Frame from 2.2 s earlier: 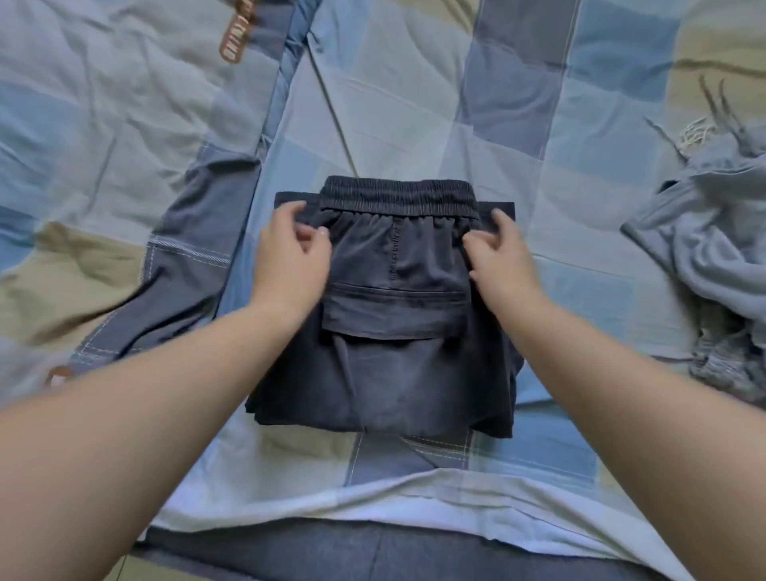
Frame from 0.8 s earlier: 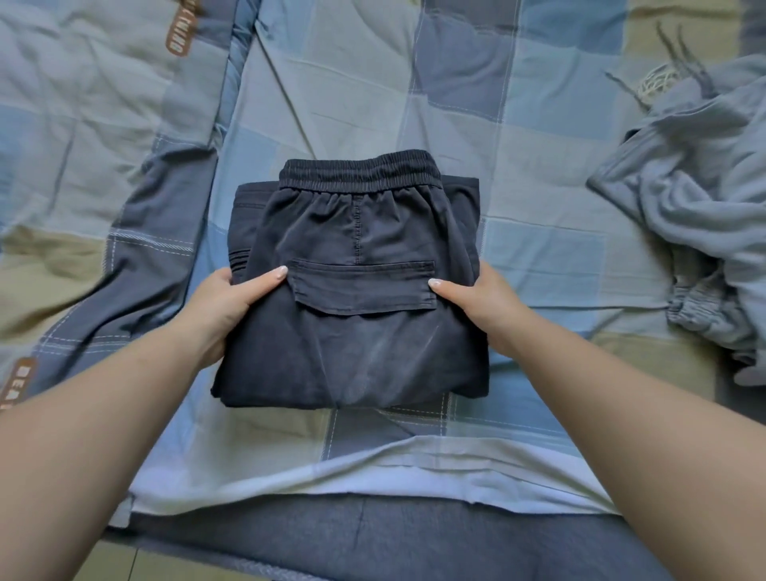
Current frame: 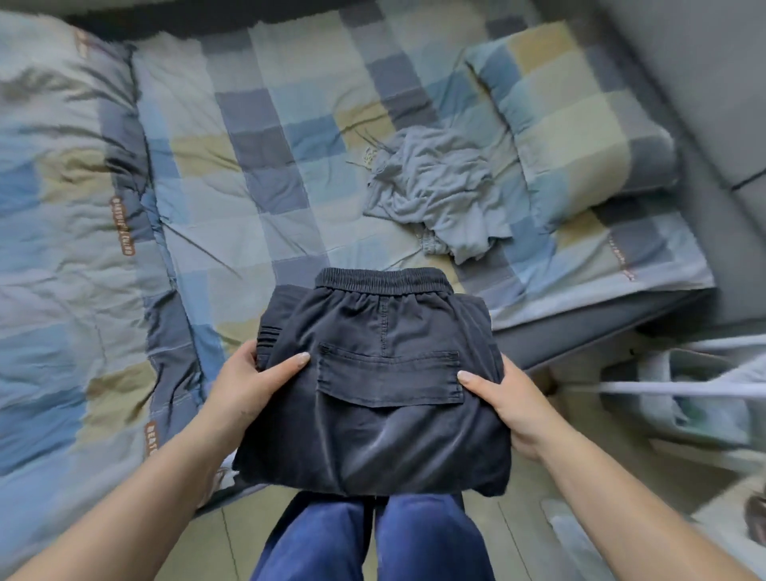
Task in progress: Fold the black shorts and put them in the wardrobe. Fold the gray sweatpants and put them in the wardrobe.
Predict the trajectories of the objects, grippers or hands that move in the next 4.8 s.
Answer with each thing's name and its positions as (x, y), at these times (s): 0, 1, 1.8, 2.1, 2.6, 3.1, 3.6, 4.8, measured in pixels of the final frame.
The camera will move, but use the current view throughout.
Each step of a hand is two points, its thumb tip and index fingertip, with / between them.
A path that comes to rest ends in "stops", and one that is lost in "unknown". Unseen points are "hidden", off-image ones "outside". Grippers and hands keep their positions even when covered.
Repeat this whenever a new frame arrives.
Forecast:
black cargo shorts: (377, 383) hidden hidden hidden hidden outside outside hidden
left hand: (306, 355)/(294, 343) outside unknown

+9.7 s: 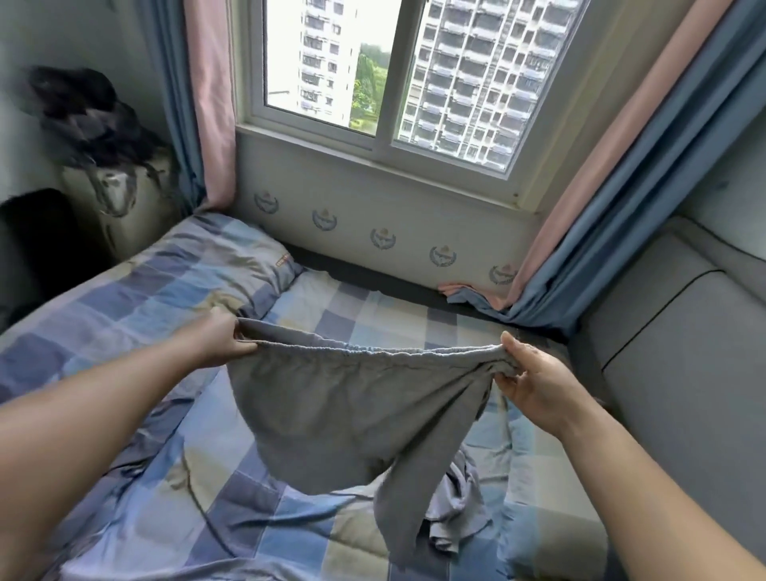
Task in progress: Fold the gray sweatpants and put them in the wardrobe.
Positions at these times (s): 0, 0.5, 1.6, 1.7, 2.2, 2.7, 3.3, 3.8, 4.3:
gray sweatpants with white drawstring: (365, 413) (268, 398) (263, 341) (278, 313) (275, 358) (262, 465) (265, 475) (262, 476) (273, 479)
left hand: (260, 343)/(233, 351) (120, 254)/(120, 251) (157, 233)/(173, 220) (163, 209)/(176, 196) (157, 340)/(174, 335) (137, 548)/(134, 544) (146, 513)/(142, 512) (191, 445)/(200, 438) (234, 413)/(240, 412)
right hand: (500, 337)/(499, 345) (394, 357)/(400, 352) (400, 312)/(398, 294) (407, 285)/(408, 267) (359, 432)/(353, 410) outside (230, 555)/(235, 546) (132, 522)/(146, 510) (200, 501)/(202, 491)

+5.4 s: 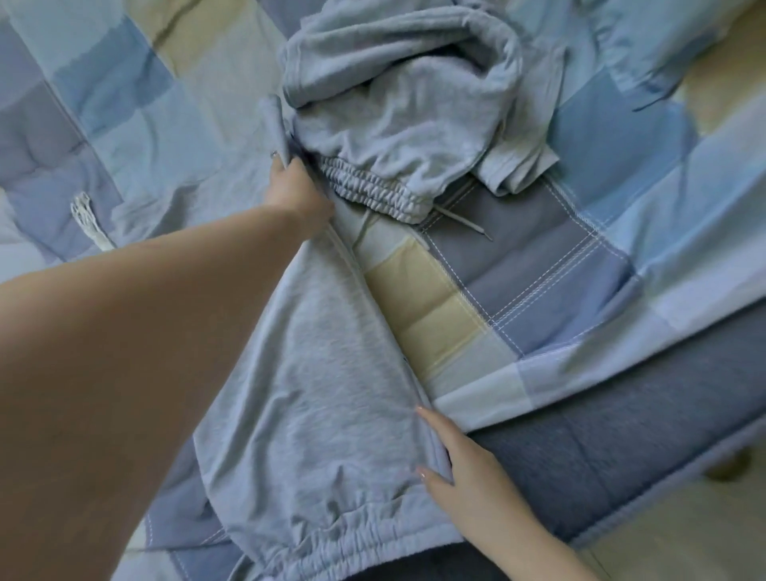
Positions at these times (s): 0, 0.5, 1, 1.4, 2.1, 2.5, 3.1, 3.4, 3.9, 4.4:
gray sweatpants with white drawstring: (305, 359) (293, 335) (269, 353) (296, 426) (232, 507) (263, 392) (276, 373) (276, 373) (278, 370) (274, 379)
left hand: (320, 193)/(298, 163) (279, 334)/(240, 311) (287, 521)/(296, 516) outside (159, 540)/(161, 575) (161, 352)/(184, 346) (303, 347)/(272, 286) (287, 339)/(265, 282) (239, 481)/(219, 470) (228, 463)/(205, 464)
right hand: (412, 463)/(410, 399) (418, 474)/(416, 475) (420, 449)/(404, 453) (466, 555)/(465, 567) (424, 425)/(403, 447) (331, 247)/(315, 250) (306, 344)/(286, 297) (329, 337)/(314, 284) (411, 407)/(430, 388) (418, 384)/(434, 371)

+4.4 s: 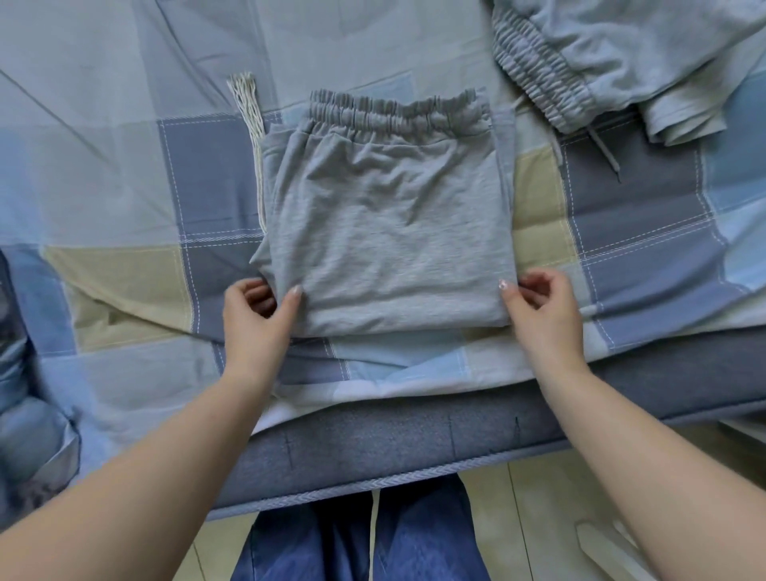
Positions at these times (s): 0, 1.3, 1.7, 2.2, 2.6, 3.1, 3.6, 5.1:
gray sweatpants with white drawstring: (389, 222) hidden hidden hidden hidden hidden hidden outside

